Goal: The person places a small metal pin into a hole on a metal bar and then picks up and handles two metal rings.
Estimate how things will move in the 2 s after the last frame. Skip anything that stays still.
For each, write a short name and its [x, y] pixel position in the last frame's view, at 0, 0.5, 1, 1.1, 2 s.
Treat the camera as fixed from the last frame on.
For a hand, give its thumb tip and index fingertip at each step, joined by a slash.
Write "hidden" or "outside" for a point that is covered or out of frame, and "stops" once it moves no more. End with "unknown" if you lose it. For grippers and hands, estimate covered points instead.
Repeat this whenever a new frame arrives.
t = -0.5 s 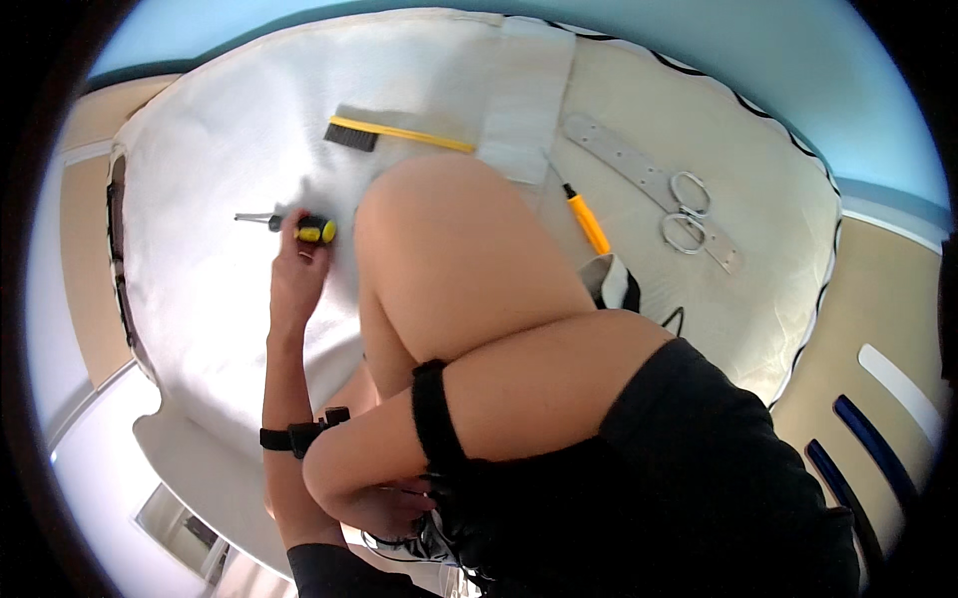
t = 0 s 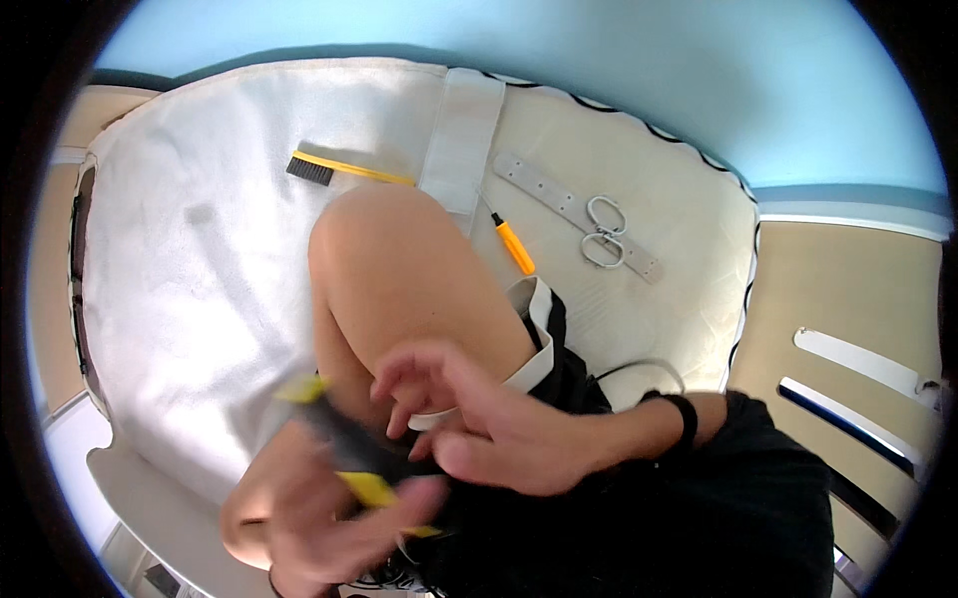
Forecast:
black and yellow screwdriver: [353, 453] [706, 253] [677, 244] stops
left hand: [362, 498]/[352, 445] [355, 499]/[353, 473] [202, 541]/[198, 523] [203, 554]/[200, 535] [228, 531]/[226, 521]
right hand: [400, 443]/[376, 397] [698, 271]/[714, 258] [587, 238]/[590, 222] [580, 242]/[585, 221] [561, 255]/[572, 214]

